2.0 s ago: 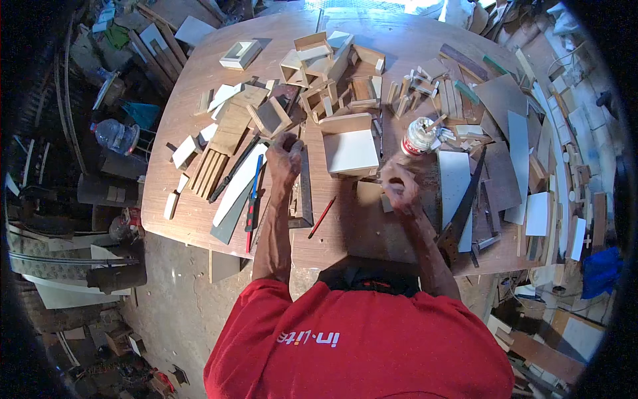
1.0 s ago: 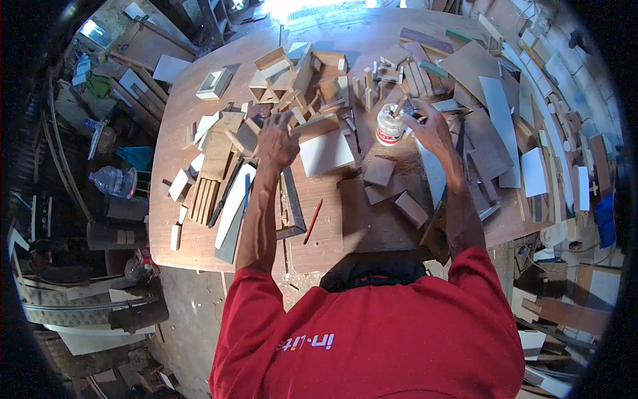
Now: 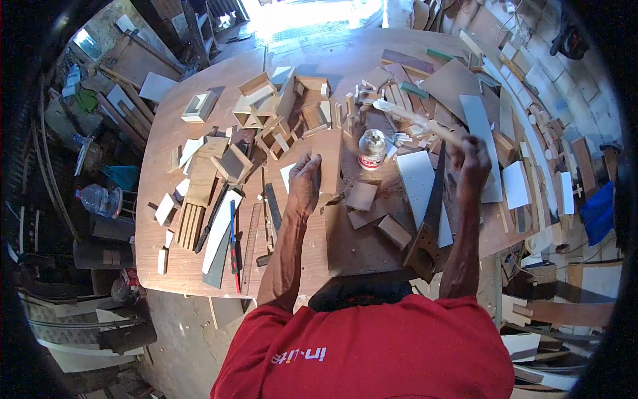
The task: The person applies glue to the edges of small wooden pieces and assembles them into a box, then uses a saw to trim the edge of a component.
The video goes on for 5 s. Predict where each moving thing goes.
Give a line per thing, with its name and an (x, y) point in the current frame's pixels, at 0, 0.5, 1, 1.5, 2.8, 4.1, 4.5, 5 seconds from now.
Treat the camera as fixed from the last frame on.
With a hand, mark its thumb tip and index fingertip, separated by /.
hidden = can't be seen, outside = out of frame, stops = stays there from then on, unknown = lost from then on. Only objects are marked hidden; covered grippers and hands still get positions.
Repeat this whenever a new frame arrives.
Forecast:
brown rectangular wooden panel: (319, 160) (328, 158) (349, 201) (329, 177) (331, 174) (323, 168) stops
wooden glue spreader stick: (421, 122) (398, 156) (453, 165) (385, 156) (386, 152) (387, 152) (358, 150) (372, 147)
left hand: (316, 156)/(322, 150) (317, 154)/(329, 154) (313, 188)/(339, 184) (309, 174)/(324, 174) (312, 168)/(324, 164) (309, 165)/(322, 165) (318, 166)/(333, 163) (314, 162)/(326, 164)
right hand: (463, 141)/(461, 140) (421, 203)/(412, 194) (455, 208)/(445, 200) (429, 193)/(430, 173) (433, 183)/(427, 173) (425, 184)/(420, 168) (390, 182)/(383, 171) (410, 180)/(405, 166)

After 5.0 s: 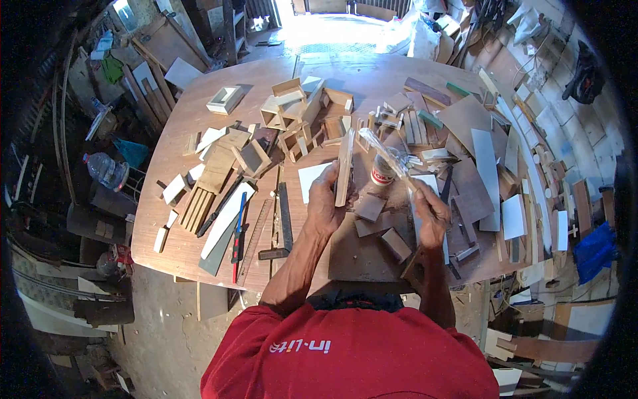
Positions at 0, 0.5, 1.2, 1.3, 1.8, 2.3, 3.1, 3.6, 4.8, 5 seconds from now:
brown rectangular wooden panel: (345, 168) (349, 171) (342, 171) (341, 168) (338, 168) (337, 168) (330, 163) stops
wooden glue spreader stick: (390, 160) (394, 157) (374, 182) (379, 176) (386, 174) (371, 172) (375, 186) (373, 187) (375, 190) (366, 180)
left hand: (337, 163)/(348, 167) (339, 166)/(348, 174) (334, 165)/(344, 170) (332, 164)/(342, 170) (330, 162)/(342, 167) (329, 162)/(341, 166) (322, 161)/(332, 166) (319, 161)/(332, 162) (320, 164)/(331, 170) (325, 166)/(333, 171)
right hand: (419, 193)/(416, 181) (422, 185)/(422, 173) (415, 202)/(412, 189) (413, 206)/(411, 193) (420, 201)/(418, 189) (411, 197)/(406, 184) (411, 208)/(408, 197) (408, 208)/(406, 196) (409, 212)/(406, 201) (400, 206)/(397, 194)

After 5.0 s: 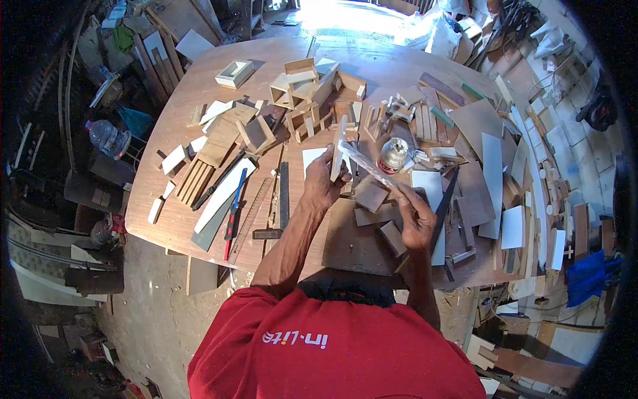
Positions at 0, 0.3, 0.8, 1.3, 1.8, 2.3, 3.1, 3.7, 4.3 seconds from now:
brown rectangular wooden panel: (339, 148) (329, 145) (340, 157) (339, 156) (326, 151) (331, 151) (333, 152) (320, 156) (326, 153)
wooden glue spreader stick: (372, 168) (381, 184) (383, 153) (383, 142) (374, 167) (374, 139) (387, 134) (379, 154) (394, 136)
left hand: (330, 149)/(338, 155) (324, 147)/(334, 151) (330, 152)/(342, 159) (328, 151)/(338, 158) (313, 146)/(317, 151) (323, 149)/(334, 155) (325, 147)/(337, 155) (316, 144)/(326, 150) (316, 145)/(325, 151)
right hand: (403, 199)/(402, 186) (406, 207)/(406, 195) (414, 181)/(413, 169) (418, 175)/(414, 163) (418, 182)/(411, 171) (405, 178)/(403, 163) (414, 171)/(407, 161) (417, 178)/(409, 176) (423, 169)/(420, 158)

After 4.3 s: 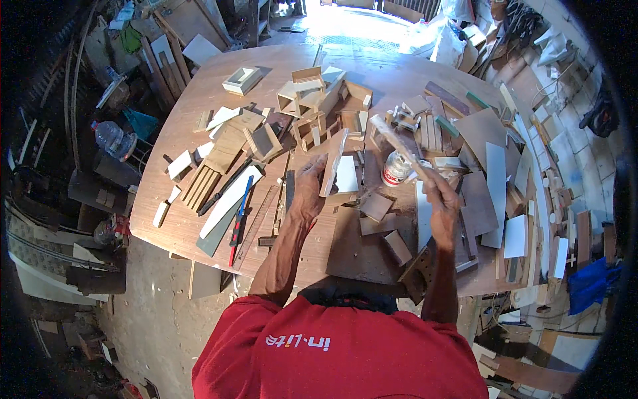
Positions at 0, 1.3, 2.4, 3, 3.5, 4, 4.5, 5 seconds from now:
wooden glue spreader stick: (400, 147) (372, 175) (371, 185) (365, 173) (369, 185) (372, 169) (364, 178) (378, 147)
right hand: (428, 180)/(425, 168) (401, 208)/(400, 194) (399, 214)/(391, 206) (397, 201)/(391, 196) (403, 215)/(399, 204) (403, 198)/(401, 185) (402, 201)/(399, 188) (409, 179)/(407, 166)

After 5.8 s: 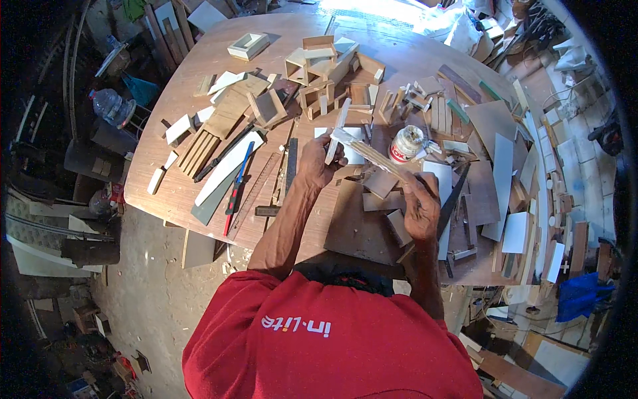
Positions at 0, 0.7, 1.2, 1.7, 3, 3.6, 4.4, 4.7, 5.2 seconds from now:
brown rectangular wooden panel: (337, 132) (337, 122) (337, 115) (343, 118) (345, 121) (343, 122) (344, 125) (346, 125) (332, 122)
wooden glue spreader stick: (369, 153) (436, 138) (427, 127) (426, 126) (421, 131) stops
left hand: (328, 131)/(339, 136) (327, 124)/(328, 115) (326, 115)/(329, 105) (327, 119)/(335, 109) (336, 128)/(341, 118) (339, 126)/(340, 123) (337, 126)/(338, 127) (339, 129)/(346, 128) (311, 131)/(315, 109)
right hand: (411, 185)/(407, 170) (462, 145)/(462, 140) (450, 120)/(452, 115) (439, 117)/(442, 114) (357, 148)/(365, 138) (352, 148)/(362, 129) (351, 149)/(361, 136) (354, 152)/(361, 138) (352, 147)/(359, 130)

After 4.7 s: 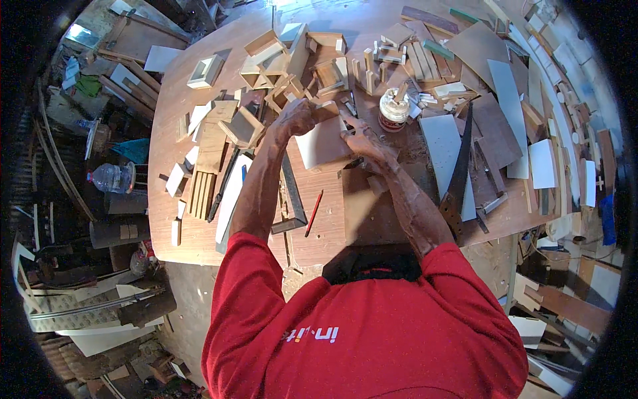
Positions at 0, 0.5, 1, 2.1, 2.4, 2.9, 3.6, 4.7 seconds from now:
brown rectangular wooden panel: (323, 112) (305, 117) (311, 115) stops
left hand: (317, 118)/(324, 114) (287, 136)/(283, 112) (293, 139)/(289, 124) (292, 133)/(290, 126) (291, 132)/(289, 119) (292, 134)/(294, 125) (294, 132)/(291, 117) (299, 131)/(298, 118)

